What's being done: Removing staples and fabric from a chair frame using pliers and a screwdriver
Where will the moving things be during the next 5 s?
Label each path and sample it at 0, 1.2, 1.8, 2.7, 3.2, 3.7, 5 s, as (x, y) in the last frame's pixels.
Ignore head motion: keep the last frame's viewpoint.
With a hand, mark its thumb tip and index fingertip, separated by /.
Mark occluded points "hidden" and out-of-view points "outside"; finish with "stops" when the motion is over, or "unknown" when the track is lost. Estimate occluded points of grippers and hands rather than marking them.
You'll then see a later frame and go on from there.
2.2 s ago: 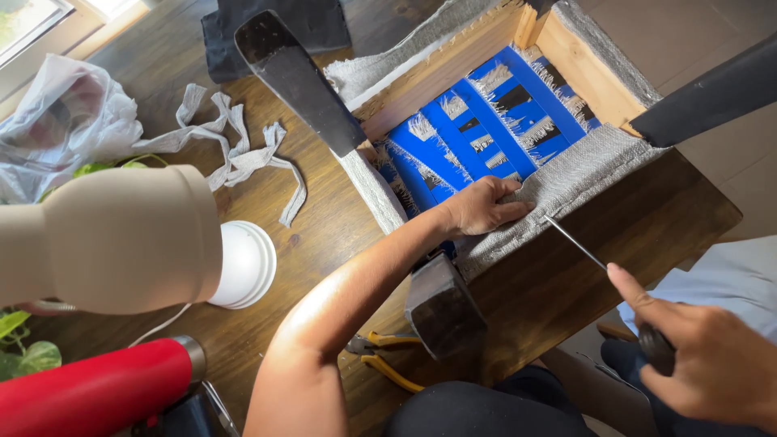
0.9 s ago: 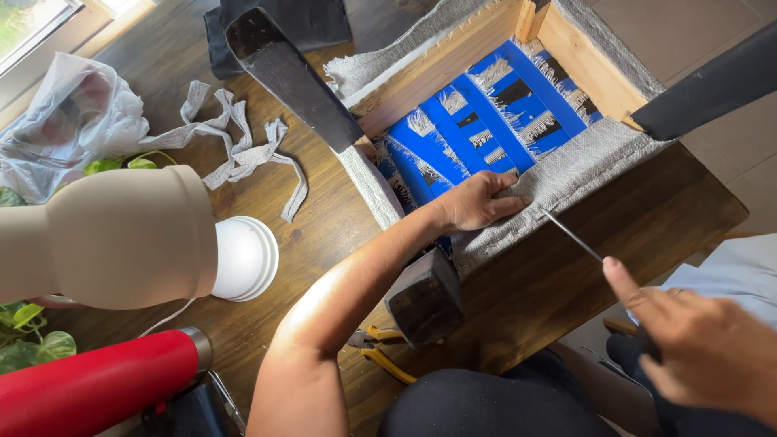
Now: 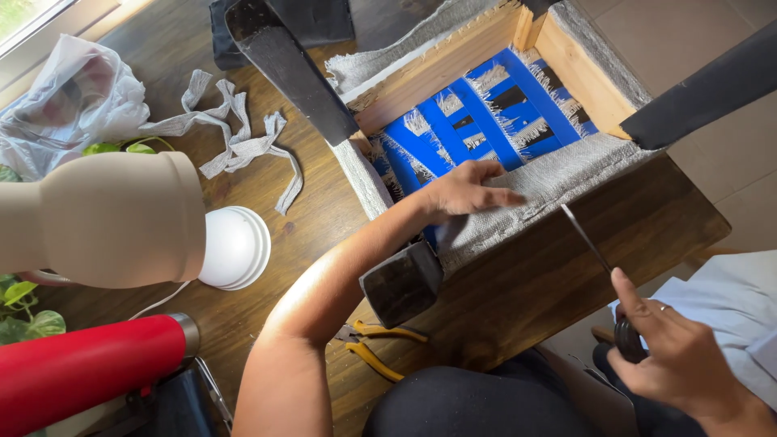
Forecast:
black-handled screwdriver: (609, 274) (626, 266) (623, 266) (622, 258) (609, 277) (568, 276) (546, 266)
left hand: (520, 201)/(508, 188) (536, 184)/(530, 191) (539, 188)/(528, 198) (543, 188)/(515, 198) (544, 188)/(515, 199) (538, 186)/(510, 196) (535, 183)/(507, 192)
right hand: (626, 340)/(619, 278) (678, 359)/(623, 255) (665, 357)/(620, 251) (674, 351)/(621, 244) (637, 370)/(610, 265) (557, 337)/(580, 277) (528, 305)/(557, 271)

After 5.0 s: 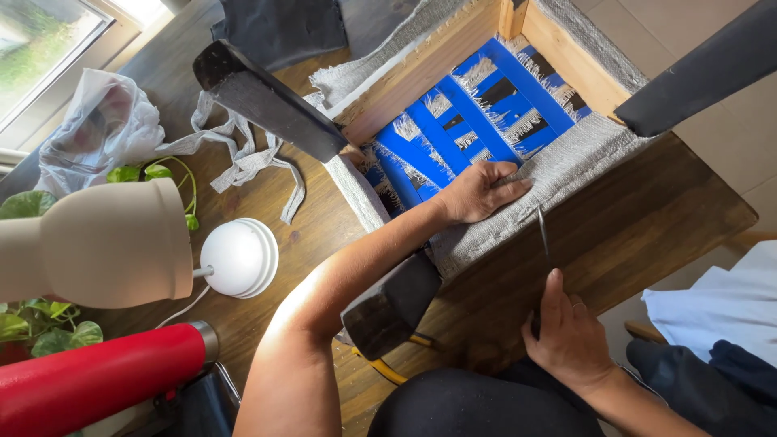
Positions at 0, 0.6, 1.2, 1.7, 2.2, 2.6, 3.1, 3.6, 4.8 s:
black-handled screwdriver: (548, 267) (584, 288) (596, 238) (591, 242) (604, 260) (567, 282) (541, 281) (571, 289) (549, 282)
right hand: (533, 307)/(558, 272) (609, 368)/(591, 292) (671, 318)/(591, 221) (666, 315)/(587, 223) (649, 349)/(595, 243) (584, 369)/(573, 282) (534, 343)/(553, 284) (597, 373)/(576, 287) (509, 342)/(551, 282)

